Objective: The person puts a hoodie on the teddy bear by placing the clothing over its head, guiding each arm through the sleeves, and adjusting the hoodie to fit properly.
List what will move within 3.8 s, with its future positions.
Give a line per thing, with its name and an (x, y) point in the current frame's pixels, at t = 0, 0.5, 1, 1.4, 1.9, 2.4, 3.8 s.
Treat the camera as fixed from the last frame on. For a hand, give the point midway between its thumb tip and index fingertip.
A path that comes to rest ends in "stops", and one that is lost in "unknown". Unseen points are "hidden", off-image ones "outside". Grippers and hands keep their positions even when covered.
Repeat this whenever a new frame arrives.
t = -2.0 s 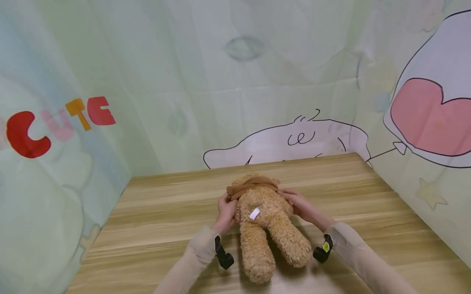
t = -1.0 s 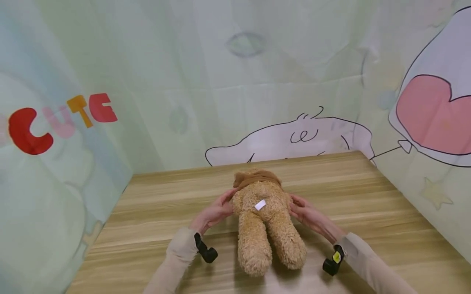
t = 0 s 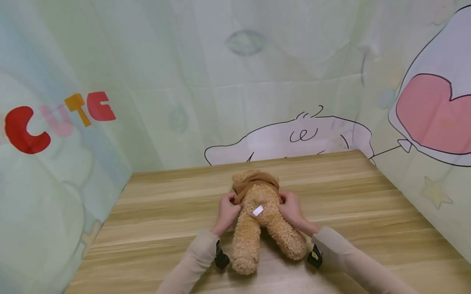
small brown hoodie: (255, 181) (253, 179) (256, 183) (259, 196) (259, 190) (261, 189) (260, 194)
left hand: (228, 205) (232, 191) (236, 203) (240, 207) (246, 199) (249, 200) (232, 202)
right hand: (272, 203) (265, 190) (256, 199) (268, 207) (264, 200) (263, 198) (261, 204)

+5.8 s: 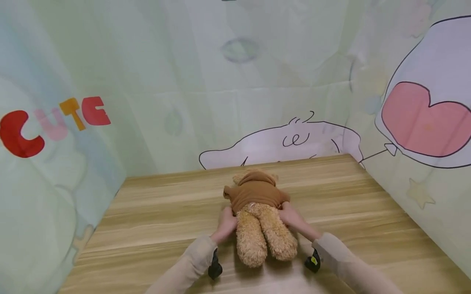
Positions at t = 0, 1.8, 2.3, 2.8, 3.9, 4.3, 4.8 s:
tan plush teddy bear: (259, 213) hidden (249, 220) (254, 220) stops
small brown hoodie: (256, 192) hidden (247, 206) (253, 204) stops

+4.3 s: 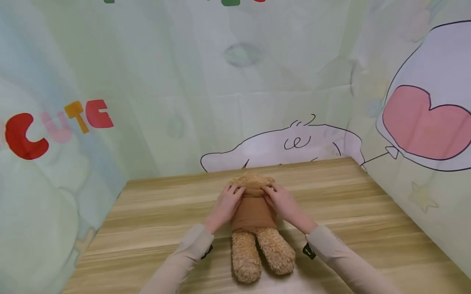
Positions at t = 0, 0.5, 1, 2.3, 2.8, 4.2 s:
left hand: (235, 191) (233, 189) (239, 202) (228, 210) (224, 207) (240, 222)
right hand: (253, 191) (255, 190) (263, 214) unknown

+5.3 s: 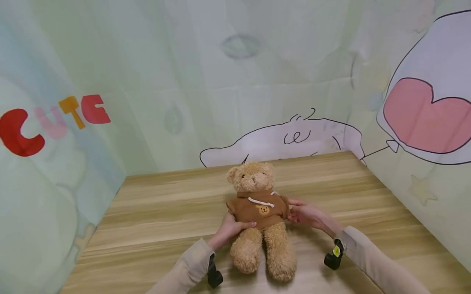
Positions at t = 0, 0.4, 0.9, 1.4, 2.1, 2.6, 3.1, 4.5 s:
left hand: (241, 213) (240, 218) (237, 217) (235, 213) (231, 221) (233, 211) (233, 207) (224, 209)
right hand: (273, 205) (278, 217) (279, 203) (276, 196) (282, 191) (266, 201) (256, 203) (249, 210)

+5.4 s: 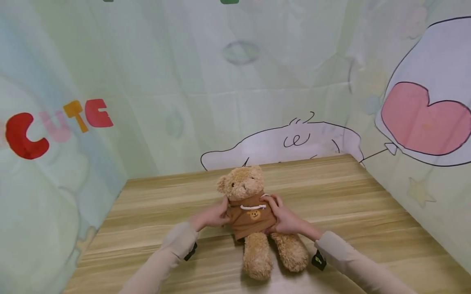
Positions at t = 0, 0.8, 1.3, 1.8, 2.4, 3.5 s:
small brown hoodie: (251, 216) (252, 217) (253, 215) (253, 215) (257, 208) (257, 206)
left hand: (222, 206) (223, 208) (225, 207) (223, 212) (225, 201) (236, 206)
right hand: (253, 214) (254, 214) (255, 213) (255, 213) (267, 201) (265, 212)

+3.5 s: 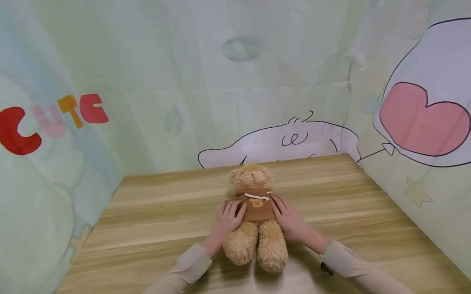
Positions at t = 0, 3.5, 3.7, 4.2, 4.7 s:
tan plush teddy bear: (255, 213) (263, 208) (262, 209) (263, 214) (263, 213)
small brown hoodie: (255, 205) (263, 199) (262, 200) (261, 204) (261, 204)
right hand: (263, 210) (270, 202) (265, 204) (263, 210) (267, 201)

